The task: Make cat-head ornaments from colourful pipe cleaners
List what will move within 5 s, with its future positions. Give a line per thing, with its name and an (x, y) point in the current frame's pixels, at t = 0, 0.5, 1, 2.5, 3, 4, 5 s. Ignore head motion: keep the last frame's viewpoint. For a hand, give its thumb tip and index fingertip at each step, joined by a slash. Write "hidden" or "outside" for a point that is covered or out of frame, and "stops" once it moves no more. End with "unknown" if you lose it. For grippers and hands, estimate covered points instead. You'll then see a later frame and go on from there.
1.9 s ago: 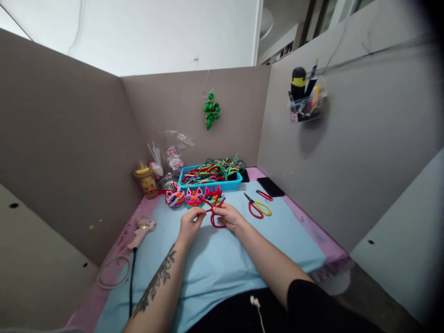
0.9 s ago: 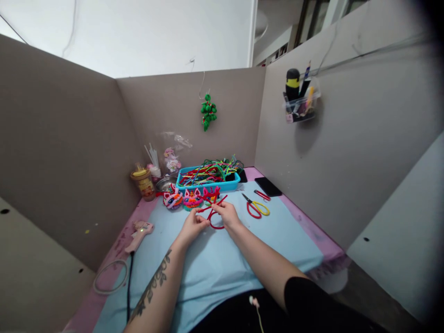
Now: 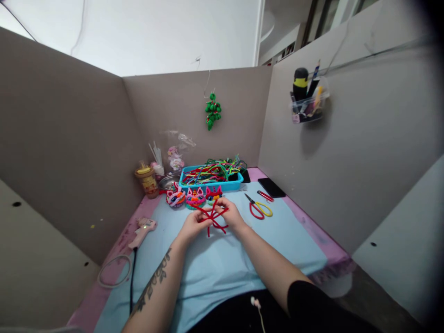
red pipe cleaner frame: (212, 217) (213, 221) (209, 214) (209, 213) (206, 214) (202, 211) (206, 214)
left hand: (213, 221)/(212, 211) (216, 226)/(216, 216) (209, 214)/(207, 215) (208, 212)/(206, 214) (204, 211)/(201, 215) (197, 206)/(195, 213) (204, 213)/(201, 217)
right hand: (215, 207)/(215, 206) (214, 210)/(215, 213) (219, 199)/(217, 200) (215, 202)/(214, 203) (215, 205)/(218, 211) (211, 210)/(213, 212) (211, 207)/(210, 208)

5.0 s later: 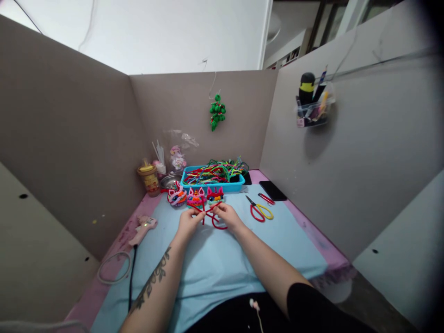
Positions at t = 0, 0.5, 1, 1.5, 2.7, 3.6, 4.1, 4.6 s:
left hand: (206, 213)/(202, 217) (207, 214)/(204, 218) (208, 215)/(203, 220) (206, 213)/(200, 219) (202, 209)/(201, 214) (200, 208)/(196, 214) (200, 207)/(200, 208) (204, 210)/(203, 214)
right hand: (213, 208)/(211, 208) (213, 208)/(214, 207) (218, 203)/(217, 205) (216, 206)/(216, 200) (213, 211)/(213, 209) (212, 210)/(215, 214) (212, 208)/(215, 212) (209, 211)/(210, 212)

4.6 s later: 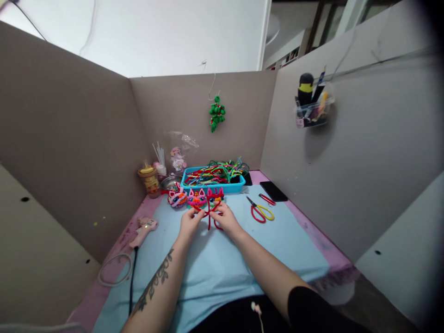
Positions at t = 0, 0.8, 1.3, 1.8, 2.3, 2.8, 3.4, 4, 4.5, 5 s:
red pipe cleaner frame: (210, 214) (209, 214) (208, 217) (205, 219) (203, 217) (201, 214) (200, 214) (199, 214) (206, 221) (208, 218)
left hand: (204, 211)/(203, 215) (207, 213)/(205, 218) (208, 215)/(209, 218) (205, 215)/(204, 220) (203, 214)/(202, 218) (202, 212)/(199, 218) (200, 210)/(198, 216) (198, 211)/(196, 215) (206, 220)/(204, 224) (204, 214)/(204, 217)
right hand: (209, 212)/(211, 213) (213, 209)/(211, 211) (210, 217)/(210, 220) (208, 220)/(210, 222) (208, 221)/(209, 221) (209, 221)/(210, 220) (210, 220)/(210, 218) (210, 219)/(209, 216) (213, 212)/(214, 216) (216, 208)/(216, 209)

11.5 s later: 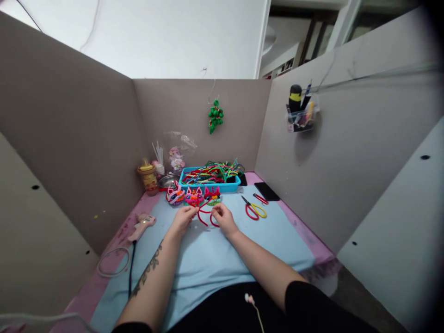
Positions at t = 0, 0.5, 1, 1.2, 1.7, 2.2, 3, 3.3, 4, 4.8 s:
right hand: (212, 210)/(212, 211) (218, 204)/(218, 207) (209, 213)/(209, 215) (207, 216)/(208, 218) (207, 217)/(210, 219) (207, 218)/(209, 220) (208, 216)/(209, 218) (208, 216)/(209, 218) (208, 215)/(210, 217) (212, 210)/(211, 208)

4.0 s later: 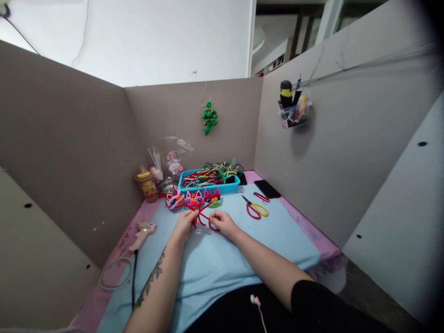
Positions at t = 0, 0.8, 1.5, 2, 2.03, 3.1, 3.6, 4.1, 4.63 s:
red pipe cleaner frame: (200, 215) (199, 214) (205, 220) (208, 215) (209, 215) (207, 217) (205, 217) (202, 215) (200, 215)
left hand: (199, 211)/(194, 219) (196, 209)/(193, 216) (205, 217)/(200, 223) (198, 209)/(197, 210) (198, 209)/(196, 210) (207, 215)/(199, 209) (203, 214)/(195, 209) (199, 212)/(192, 208) (197, 212)/(190, 208)
right hand: (209, 219)/(211, 221) (212, 213)/(211, 212) (212, 215)/(211, 215) (211, 217)/(211, 220) stops

